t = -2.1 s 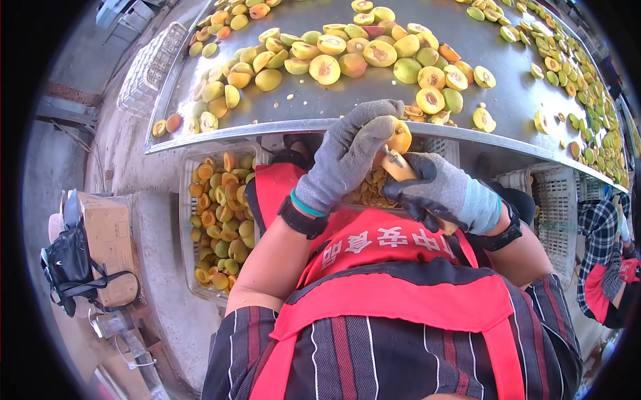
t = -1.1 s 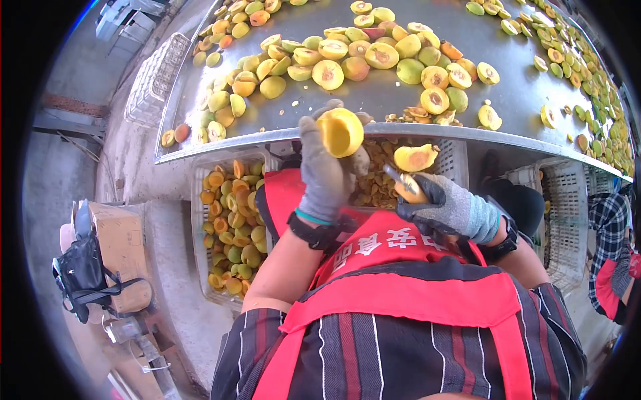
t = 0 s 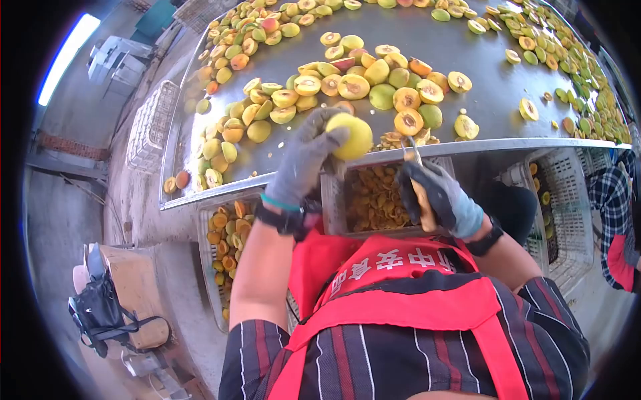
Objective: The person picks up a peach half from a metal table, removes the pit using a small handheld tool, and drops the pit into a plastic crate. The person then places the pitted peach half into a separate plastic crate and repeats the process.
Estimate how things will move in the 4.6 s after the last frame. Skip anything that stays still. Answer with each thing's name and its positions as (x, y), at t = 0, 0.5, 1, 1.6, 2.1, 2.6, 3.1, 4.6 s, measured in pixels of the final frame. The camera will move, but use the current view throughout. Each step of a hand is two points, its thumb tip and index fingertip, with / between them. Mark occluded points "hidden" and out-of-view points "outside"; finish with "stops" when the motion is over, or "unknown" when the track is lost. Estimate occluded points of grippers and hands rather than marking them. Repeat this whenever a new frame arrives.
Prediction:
pitting tool with wooden handle: (417, 175) (380, 176) (371, 197) (381, 222) (390, 214) (423, 209) (436, 170) (377, 212)
yellow-green peach half: (350, 137) (348, 171) (356, 186) (361, 190) (296, 195) hidden hidden hidden
yellow peach half: (409, 122) (409, 122) (409, 122) (409, 122) (409, 122) (408, 122) (416, 178) (367, 187)
left hand: (346, 138)/(344, 123) (329, 162)/(357, 152) (332, 169)/(352, 159) (371, 190)/(369, 176) (268, 192)/(290, 182) (394, 136)/(398, 114) (415, 177)/(422, 164) (373, 175)/(388, 175)
right hand: (406, 173)/(400, 183) (371, 193)/(373, 180) (367, 216)/(370, 193) (378, 234)/(380, 239) (390, 227)/(391, 231) (418, 229)/(419, 225) (432, 161)/(419, 170) (368, 233)/(370, 231)

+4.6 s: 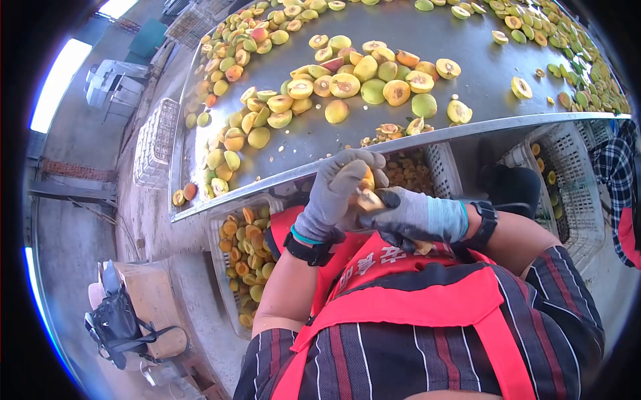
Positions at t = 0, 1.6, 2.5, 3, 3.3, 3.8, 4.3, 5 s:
pitting tool with wooden handle: (373, 202) (395, 159) (372, 194) (371, 197) (374, 191) (403, 183) (406, 182) (404, 154)
orange-yellow peach half: (337, 111) (343, 144) (355, 176) (359, 174) (322, 162) hidden hidden hidden
yellow peach half: (279, 103) (279, 103) (279, 103) (279, 103) (279, 103) (279, 103) (293, 129) (376, 168)
yellow-green peach half: (279, 118) (279, 118) (279, 118) (279, 118) (279, 118) (279, 118) (294, 146) (286, 150)
left hand: (363, 165)/(379, 165) (316, 136)/(350, 117) (341, 160)/(360, 154) (345, 157)/(370, 153) (293, 154)/(316, 139) (263, 142)/(246, 126) (296, 141)/(290, 124) (386, 192)/(366, 138)
right hand: (365, 223)/(368, 222) (389, 177)/(382, 177) (362, 215)/(364, 215) (363, 216)/(371, 230) (376, 198)/(380, 218) (398, 201)/(401, 202) (399, 196)/(404, 200) (386, 174)/(387, 146)

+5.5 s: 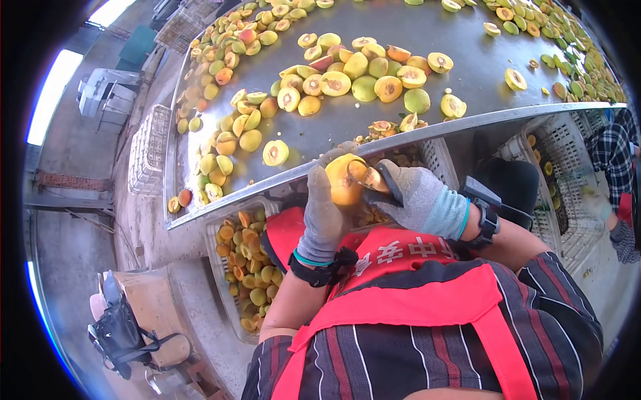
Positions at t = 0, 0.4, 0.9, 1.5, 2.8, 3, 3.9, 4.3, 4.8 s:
pitting tool with wooden handle: (375, 180) (368, 189) (371, 184) (371, 196) (365, 194) (365, 191) (394, 207) (402, 198) (398, 194)
yellow peach half: (345, 179) (348, 184) (332, 175) (343, 176) (354, 172) (352, 167) hidden hidden hidden
yellow-green peach half: (275, 153) (275, 153) (275, 153) (275, 153) (275, 153) (275, 153) (275, 153) (279, 143) (339, 197)
peach pit with yellow flesh: hidden hidden hidden hidden hidden hidden (378, 209) (386, 197) (381, 192)
left hand: (314, 166)/(346, 145) (325, 158)/(350, 154) (303, 162)/(322, 142) (321, 173)/(326, 145) (329, 159)/(343, 140) (323, 151)/(339, 136) (239, 213)/(234, 207) (293, 149)/(273, 132) (327, 192)/(338, 176)
right hand: (371, 202)/(375, 173) (371, 210)/(366, 186) (359, 206)/(360, 198) (357, 215)/(358, 221) (362, 206)/(370, 217) (363, 204)/(374, 215) (387, 214)/(402, 205) (384, 210)/(405, 209) (387, 185)/(408, 212)

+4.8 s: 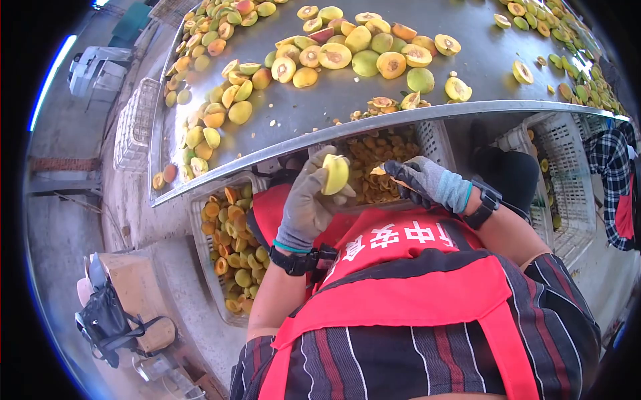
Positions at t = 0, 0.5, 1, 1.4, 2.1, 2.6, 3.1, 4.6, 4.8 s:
pitting tool with wooden handle: (397, 174) (405, 154) (389, 152) (383, 160) (373, 176) (388, 177) (378, 182) (369, 183) (376, 177)
yellow-green peach half: (335, 173) (340, 177) (353, 169) (335, 158) (336, 169) (354, 159) (362, 172) (368, 161) (363, 158)
left hand: (322, 167)/(334, 151) (345, 179)/(342, 155) (333, 164)/(356, 142) (312, 166)/(332, 131) (352, 164)/(351, 145) (370, 157)/(374, 148) (357, 146)/(372, 149) (364, 144)/(375, 147) (350, 128)/(376, 138)
right hand: (386, 164)/(406, 194) (386, 156)/(389, 168) (371, 171)/(379, 147) (371, 178)/(373, 166) (371, 200)/(365, 178) (380, 195)/(378, 178) (376, 206)/(375, 196) (371, 208)/(370, 196) (379, 211)/(372, 211)

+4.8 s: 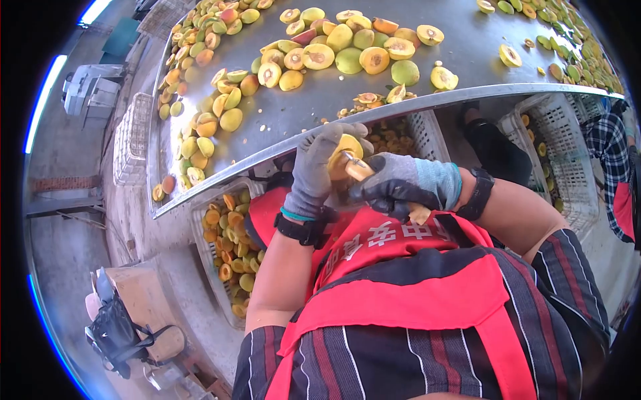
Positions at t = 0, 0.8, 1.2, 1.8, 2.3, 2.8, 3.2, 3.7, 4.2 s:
pitting tool with wooden handle: (362, 173) (356, 177) (379, 180) (395, 145) (364, 130) (359, 152) (364, 158) (373, 154) (381, 165)
yellow-green peach half: (345, 155) (287, 154) hidden hidden hidden hidden hidden hidden hidden
yellow peach half: (291, 80) (291, 80) (291, 80) (300, 83) (330, 126) (342, 137) (351, 137) (327, 127) hidden
peach pit with yellow flesh: hidden hidden hidden hidden hidden hidden hidden (356, 133) (363, 162)
left hand: (332, 127)/(360, 134) (251, 147)/(285, 129) (245, 141)/(238, 133) (304, 96)/(306, 80) (297, 109)/(333, 97) (324, 114)/(347, 114) (335, 112)/(365, 118) (294, 112)/(332, 103) (228, 153)/(215, 145)
right hand: (366, 207)/(360, 207) (349, 191)/(355, 198) (369, 168)/(380, 190) (386, 151)/(386, 162) (351, 148)/(353, 139) (356, 170)/(358, 146) (358, 174)/(365, 189) (371, 151)/(374, 179) (374, 165)/(394, 179)

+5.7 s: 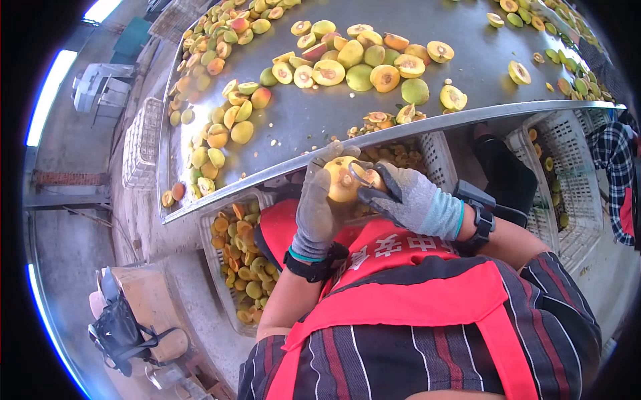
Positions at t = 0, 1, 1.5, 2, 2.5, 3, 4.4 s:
pitting tool with wooden handle: (373, 178) (365, 195) (363, 189) (370, 201) (370, 203) (414, 196) (349, 165)
yellow peach half: (343, 179) (344, 191) (355, 175) (363, 188) (347, 176) (230, 242) hidden
yellow peach half: (241, 132) (241, 132) (241, 132) (241, 132) (241, 132) (241, 132) (323, 161)
peach pit with yellow flesh: hidden hidden hidden hidden (357, 186) (398, 174) hidden
left hand: (320, 171)/(337, 145) (331, 172)/(342, 163) (343, 158)/(348, 151) (363, 171)/(373, 164) (339, 158)/(356, 148) (242, 229)/(246, 224) (298, 153)/(320, 133)
right hand: (367, 197)/(374, 179) (355, 227)/(351, 210) (359, 208)/(361, 187) (365, 225)/(374, 223) (364, 219)/(369, 226) (399, 179)/(411, 206) (342, 187)/(345, 163)

